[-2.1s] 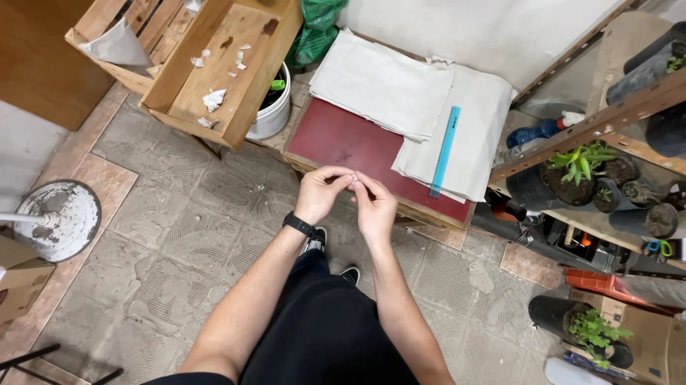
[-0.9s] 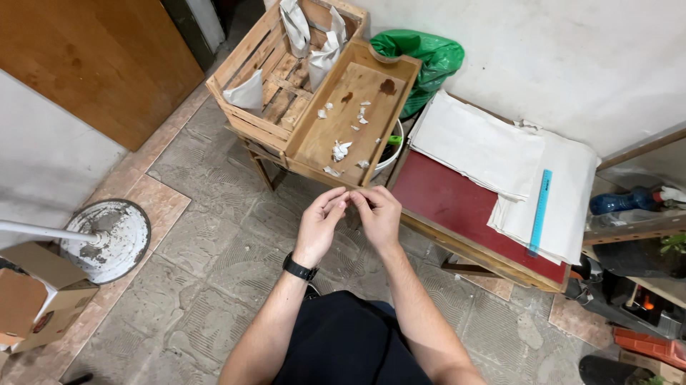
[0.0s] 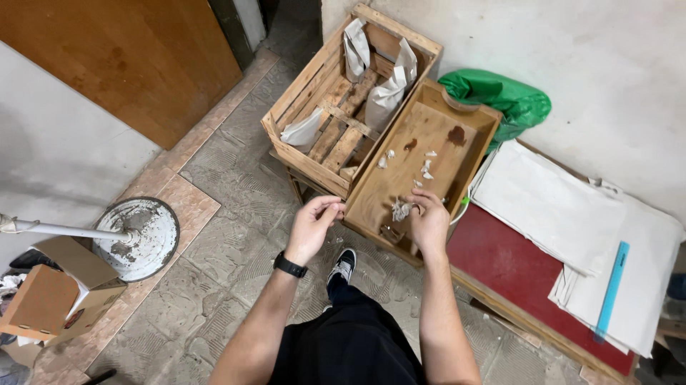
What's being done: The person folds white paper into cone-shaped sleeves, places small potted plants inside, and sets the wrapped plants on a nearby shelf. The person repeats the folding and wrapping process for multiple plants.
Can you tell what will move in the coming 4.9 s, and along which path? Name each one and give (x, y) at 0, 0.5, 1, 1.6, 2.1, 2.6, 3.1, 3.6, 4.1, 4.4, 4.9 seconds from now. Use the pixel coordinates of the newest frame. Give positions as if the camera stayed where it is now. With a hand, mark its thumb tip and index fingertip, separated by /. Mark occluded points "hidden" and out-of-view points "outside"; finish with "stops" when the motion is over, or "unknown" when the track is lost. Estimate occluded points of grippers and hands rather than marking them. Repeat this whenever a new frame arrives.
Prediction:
white paper sleeve: (302, 130) (312, 125) (315, 125) (362, 101) (487, 192) (552, 280) (564, 288) (553, 279) (543, 279) (547, 281) (549, 283)
left hand: (335, 206)/(340, 199) (312, 136)/(303, 123) (307, 114)/(308, 115) (357, 71)/(366, 72) (506, 150)/(506, 155) (565, 255)/(562, 257) (557, 270)/(563, 279) (545, 268)/(548, 241) (556, 271)/(570, 253) (545, 274)/(550, 265) (536, 267)/(539, 261)
right hand: (415, 211)/(406, 201) (405, 164)/(400, 157) (407, 162)/(403, 157) (391, 200)/(390, 194) (474, 290)/(475, 280) outside (576, 372)/(575, 362) (554, 296)/(556, 285) (543, 293)/(545, 285) (554, 287)/(559, 275) (555, 282)/(553, 268)

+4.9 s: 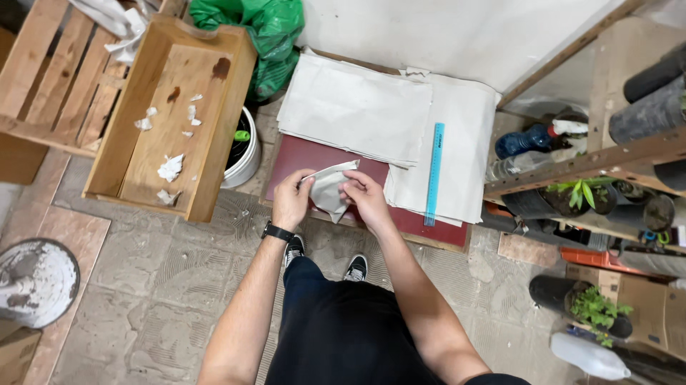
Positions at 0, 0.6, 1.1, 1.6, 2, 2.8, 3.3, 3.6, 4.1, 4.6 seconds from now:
blue plastic ruler: (434, 174) (434, 174) (435, 158) (428, 165) (390, 197) (394, 197) (398, 188) (400, 183) (400, 184) (401, 178)
left hand: (312, 178)/(316, 171) (315, 174)/(323, 169) (311, 181)/(310, 169) (307, 170)/(308, 160) (317, 166)/(321, 161) (349, 166)/(352, 165) (354, 162)/(356, 161) stops
right hand: (345, 185)/(344, 172) (348, 174)/(346, 177) (417, 164)/(421, 161) (429, 172)/(427, 167) (403, 210)/(399, 202) (400, 201)/(396, 191) (404, 191)/(396, 183) (404, 184)/(397, 175) (398, 186)/(391, 174) (397, 181)/(387, 167)

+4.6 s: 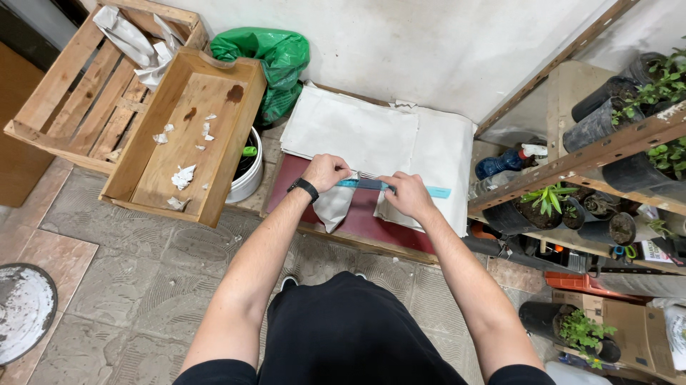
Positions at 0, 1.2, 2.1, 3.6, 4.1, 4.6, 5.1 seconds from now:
white paper sleeve: (333, 206) (334, 210) (335, 197) (337, 200) (348, 142) (341, 114) (320, 119)
blue plastic ruler: (390, 187) (383, 187) (417, 181) stops
left hand: (349, 173)/(351, 171) (354, 175)/(355, 173) (319, 188)/(324, 176) (342, 225)/(325, 202) (343, 190)/(328, 159) (324, 169)/(319, 146) (297, 172)/(304, 150)
right hand: (387, 190)/(377, 178) (376, 191)/(368, 181) (411, 185)/(419, 167) (340, 220)/(349, 208) (359, 190)/(365, 169) (343, 179)/(353, 168) (316, 189)/(328, 180)

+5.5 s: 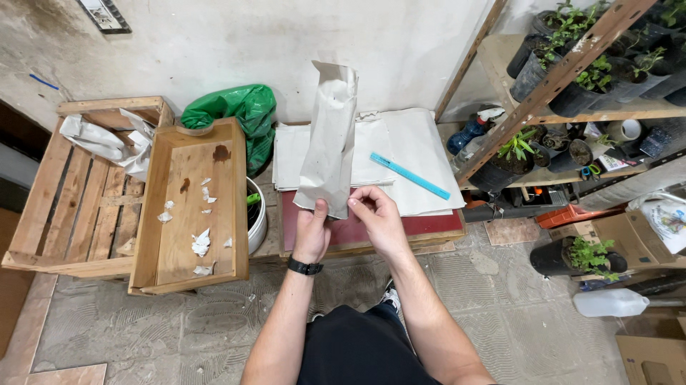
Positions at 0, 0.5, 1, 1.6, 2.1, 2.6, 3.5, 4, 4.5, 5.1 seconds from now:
white paper sleeve: (328, 141) (328, 145) (326, 146) (329, 148) (324, 147) (323, 148) (329, 149) (330, 149) (315, 149) (314, 147)
small torn scrap of tape and paper: hidden hidden hidden hidden hidden hidden hidden hidden (339, 206) (369, 185)
left hand: (320, 195)/(318, 178) (350, 210)/(334, 187) (349, 207)/(334, 186) (347, 209)/(336, 189) (346, 210)/(331, 189) (344, 210)/(332, 189) (342, 212)/(310, 185) (340, 212)/(322, 189) (338, 208)/(325, 193) (337, 207)/(318, 190)
right hand: (351, 200)/(351, 198) (344, 202)/(344, 198) (342, 202)/(340, 198) (340, 205)/(345, 198) (338, 209)/(342, 209) (339, 210)/(345, 211) (330, 203)/(331, 202) (335, 205)/(335, 203) (349, 200)/(345, 203) (372, 194)/(364, 194)

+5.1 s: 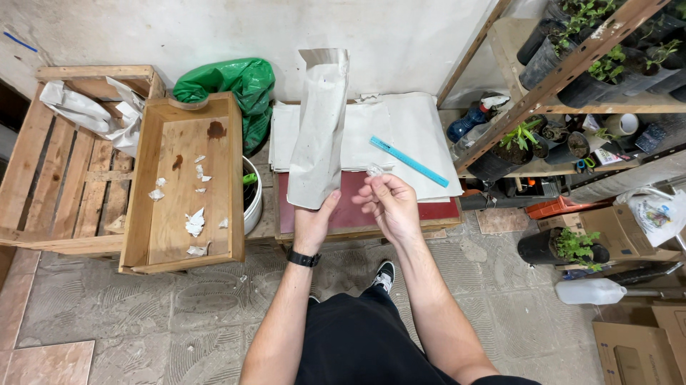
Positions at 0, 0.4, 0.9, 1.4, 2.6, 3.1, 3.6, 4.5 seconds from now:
white paper sleeve: (318, 128) (313, 130) (242, 154) (155, 204) (293, 140) (365, 120) (386, 113) (356, 171)
small torn scrap of tape and paper: (374, 170) (372, 179) hidden hidden (212, 203) stops
left hand: (340, 192)/(321, 173) (337, 193)/(316, 174) (278, 209)/(256, 195) (217, 245)/(188, 238) (284, 196)/(262, 175) (311, 179)/(317, 165) (322, 182)/(350, 176) (376, 176)/(361, 151)
right hand: (376, 180)/(368, 180) (372, 180)/(367, 173) (323, 172)/(312, 183) (215, 169)/(221, 180) (333, 165)/(329, 160) (426, 139)/(421, 139) (462, 117)/(471, 107) (390, 192)/(397, 147)

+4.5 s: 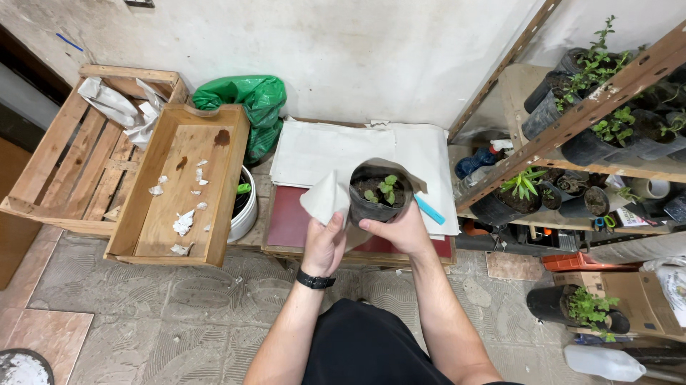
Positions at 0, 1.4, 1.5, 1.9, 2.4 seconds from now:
white paper sleeve: (328, 199) (391, 261) (405, 258) (417, 228) (437, 208)
small seedling in a black pot: (379, 194) (487, 265) (495, 262) (555, 243) (556, 212)
left hand: (344, 208)/(338, 180) (403, 255)/(403, 242) (415, 252)/(413, 239) (434, 224)/(434, 220) (467, 182)/(471, 174)
right hand: (359, 224)/(376, 180) (458, 266)/(486, 251) (466, 266)/(493, 249) (529, 248)/(554, 233) (526, 229)/(556, 202)

